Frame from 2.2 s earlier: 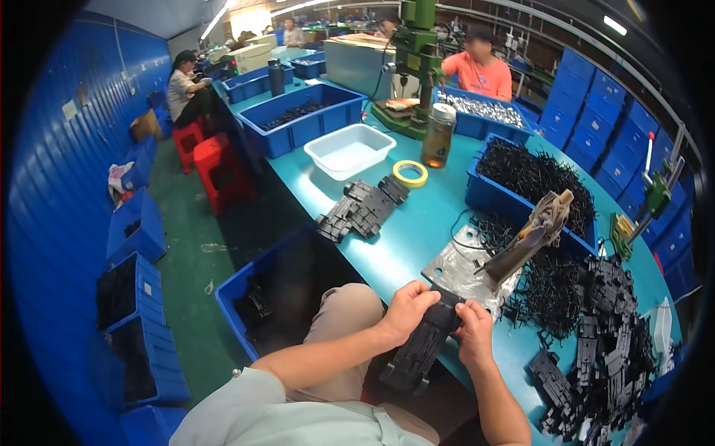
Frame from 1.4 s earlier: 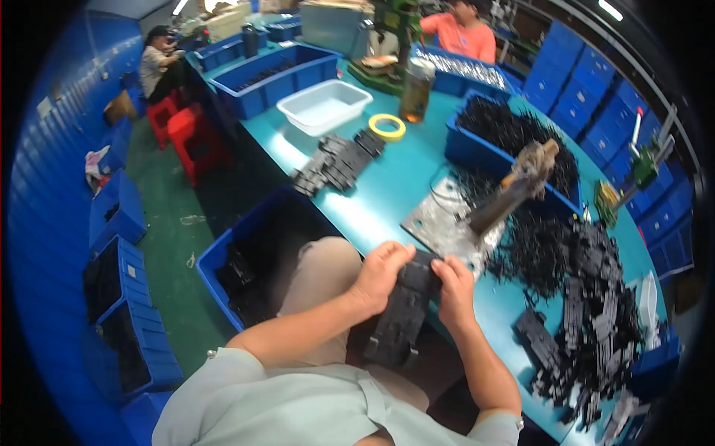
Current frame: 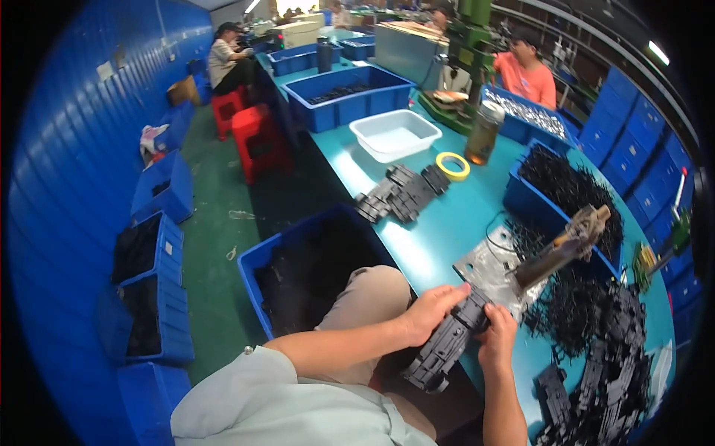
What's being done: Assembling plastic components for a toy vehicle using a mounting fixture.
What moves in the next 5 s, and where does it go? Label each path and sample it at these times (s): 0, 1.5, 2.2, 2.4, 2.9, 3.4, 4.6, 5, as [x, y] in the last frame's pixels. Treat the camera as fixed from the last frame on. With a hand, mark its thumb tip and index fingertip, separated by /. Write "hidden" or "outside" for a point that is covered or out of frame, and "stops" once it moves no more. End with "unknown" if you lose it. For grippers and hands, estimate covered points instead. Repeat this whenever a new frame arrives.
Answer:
black plastic toy car chassis: [449, 340] [451, 320] [455, 318] [456, 315] [424, 309] [410, 330] [298, 283] [304, 293]
black plastic toy car chassis: [403, 194] [409, 191] [402, 216] [396, 260] [401, 286] [381, 311] [280, 279] [298, 291]
left hand: [465, 292]/[468, 298] [409, 197]/[382, 173] [392, 215]/[396, 210] [387, 268]/[388, 248] [398, 319]/[392, 291] [366, 317]/[373, 308] [294, 284]/[298, 273] [305, 288]/[293, 291]
right hand: [489, 304]/[488, 313] [469, 310]/[467, 315] [470, 309]/[471, 311] [472, 310]/[469, 299] [438, 307]/[440, 298] [423, 325]/[428, 315] [331, 292]/[340, 269] [371, 299]/[368, 288]

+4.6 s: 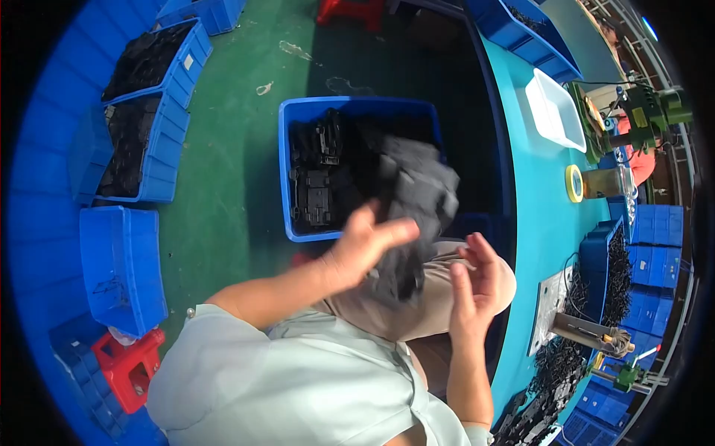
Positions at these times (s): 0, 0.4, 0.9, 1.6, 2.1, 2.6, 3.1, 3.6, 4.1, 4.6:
black plastic toy car chassis: [411, 221] [347, 183] [314, 196] hidden hidden hidden hidden hidden hidden hidden
black plastic toy car chassis: [398, 210] [343, 179] [309, 195] hidden hidden hidden hidden hidden hidden hidden
black plastic toy car chassis: [510, 413] [510, 413] [510, 413] [510, 413] [508, 411] [520, 408] [506, 390] [497, 349] [491, 337] [490, 329]
small thin black plastic frame part: hidden hidden hidden hidden hidden hidden hidden [541, 350] [536, 344] [556, 348]
left hand: [413, 225]/[409, 202] [353, 179]/[333, 174] [353, 206]/[342, 183] [356, 207]/[357, 205] [397, 173]/[399, 170] [480, 205]/[485, 201] [491, 378]/[514, 363] [486, 331]/[488, 328] [476, 323]/[479, 319] [478, 314]/[481, 311]
right hand: [460, 267]/[478, 242] [482, 288]/[486, 276] [475, 290]/[478, 283] [501, 354]/[506, 349] [499, 407]/[517, 405] [509, 413]/[520, 409] [493, 387]/[503, 381] [537, 355]/[543, 353] [535, 349]/[540, 347] [552, 353]/[554, 352]

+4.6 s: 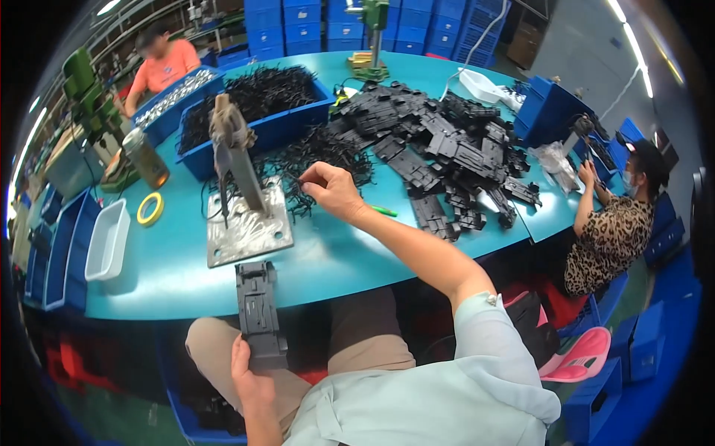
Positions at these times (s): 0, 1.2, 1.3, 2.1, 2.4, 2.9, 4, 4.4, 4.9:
black plastic toy car chassis: [260, 316] [254, 312] [255, 313] [251, 310] [243, 315] [242, 327] [241, 327] [218, 335] [224, 337]
small thin black plastic frame part: [297, 184] [326, 180] [328, 177] [316, 270] [310, 268] [321, 266] [284, 344] [270, 349] [273, 355]
left hand: [241, 342]/[247, 328] [245, 339]/[249, 328] [245, 339]/[249, 327] [254, 338]/[256, 327] [257, 335]/[258, 324] [267, 327]/[267, 321] [271, 342]/[269, 337] [256, 348]/[253, 345] [260, 355]/[252, 350]
right hand: [305, 186]/[305, 181] [326, 170]/[323, 163] [330, 166]/[328, 160] [322, 247]/[321, 238] [321, 273]/[315, 264] [325, 267]/[317, 261] [301, 342]/[283, 345] [286, 344]/[276, 332] [277, 345]/[283, 346]

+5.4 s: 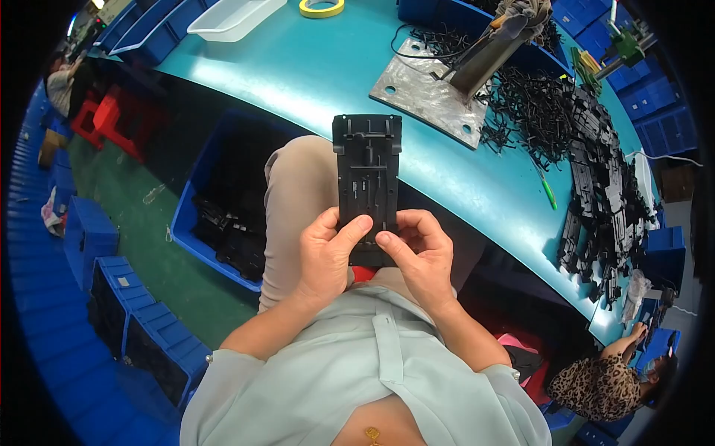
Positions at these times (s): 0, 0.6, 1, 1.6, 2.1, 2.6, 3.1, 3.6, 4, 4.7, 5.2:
black plastic toy car chassis: [368, 190] [427, 198] [463, 192] [450, 156] [451, 122] [451, 109] stops
left hand: [364, 219]/[366, 211] [386, 218]/[391, 200] [423, 221]/[433, 190] [400, 129]/[404, 137] [407, 89]/[414, 101] [409, 75]/[413, 86] [412, 71]/[411, 81] [411, 70]/[414, 82] [411, 68]/[415, 81] [414, 71]/[412, 85] [412, 70]/[410, 83]
right hand: [381, 236]/[390, 221] [388, 237]/[397, 213] [433, 205]/[424, 192] [444, 161]/[429, 152] [448, 123]/[435, 118] [447, 111]/[436, 101] [450, 112]/[442, 101] stops

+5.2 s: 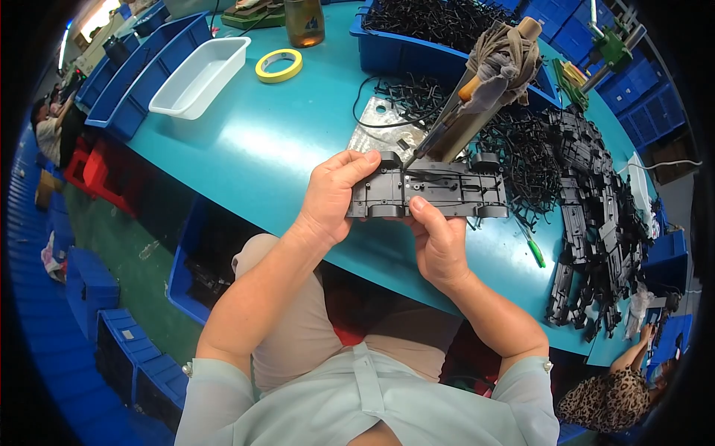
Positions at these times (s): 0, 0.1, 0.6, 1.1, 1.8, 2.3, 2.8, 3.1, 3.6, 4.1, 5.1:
black plastic toy car chassis: [426, 190] [426, 190] [426, 189] [426, 187] [422, 185] [417, 181] [414, 176] stops
left hand: [373, 150]/[373, 164] [373, 151]/[373, 165] [370, 151]/[379, 162] [370, 151]/[378, 162] [370, 145]/[376, 158] [370, 142]/[368, 156] [367, 131]/[367, 148] [367, 131]/[367, 147] [365, 135]/[370, 145] [365, 133]/[370, 143] [369, 131]/[370, 147]
right hand: [416, 201]/[417, 179] [416, 200]/[417, 180] [415, 199]/[417, 175] [415, 196]/[417, 175] [434, 185]/[406, 172] [427, 183]/[404, 178] [429, 176]/[406, 179] stops

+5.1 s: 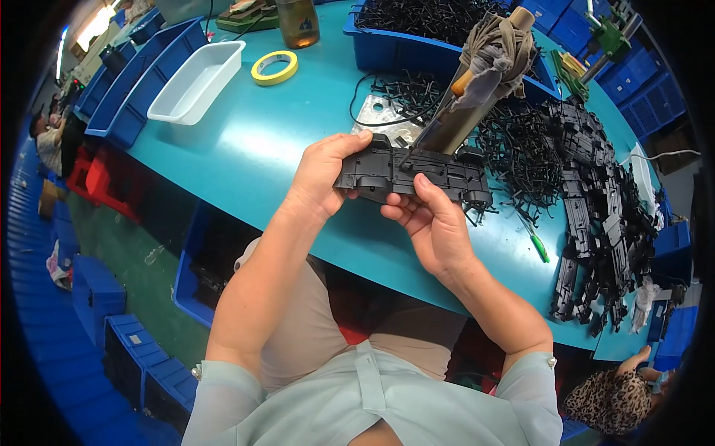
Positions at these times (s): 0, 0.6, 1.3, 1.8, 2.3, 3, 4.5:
left hand: [366, 129]/[367, 146] [362, 131]/[369, 143] [362, 131]/[369, 140] [372, 129]/[377, 139] stops
right hand: [426, 174]/[408, 177] [423, 175]/[407, 173] [425, 171]/[406, 175] [426, 170]/[412, 171] [431, 164]/[409, 167] [430, 164]/[410, 164] [436, 159]/[407, 164]

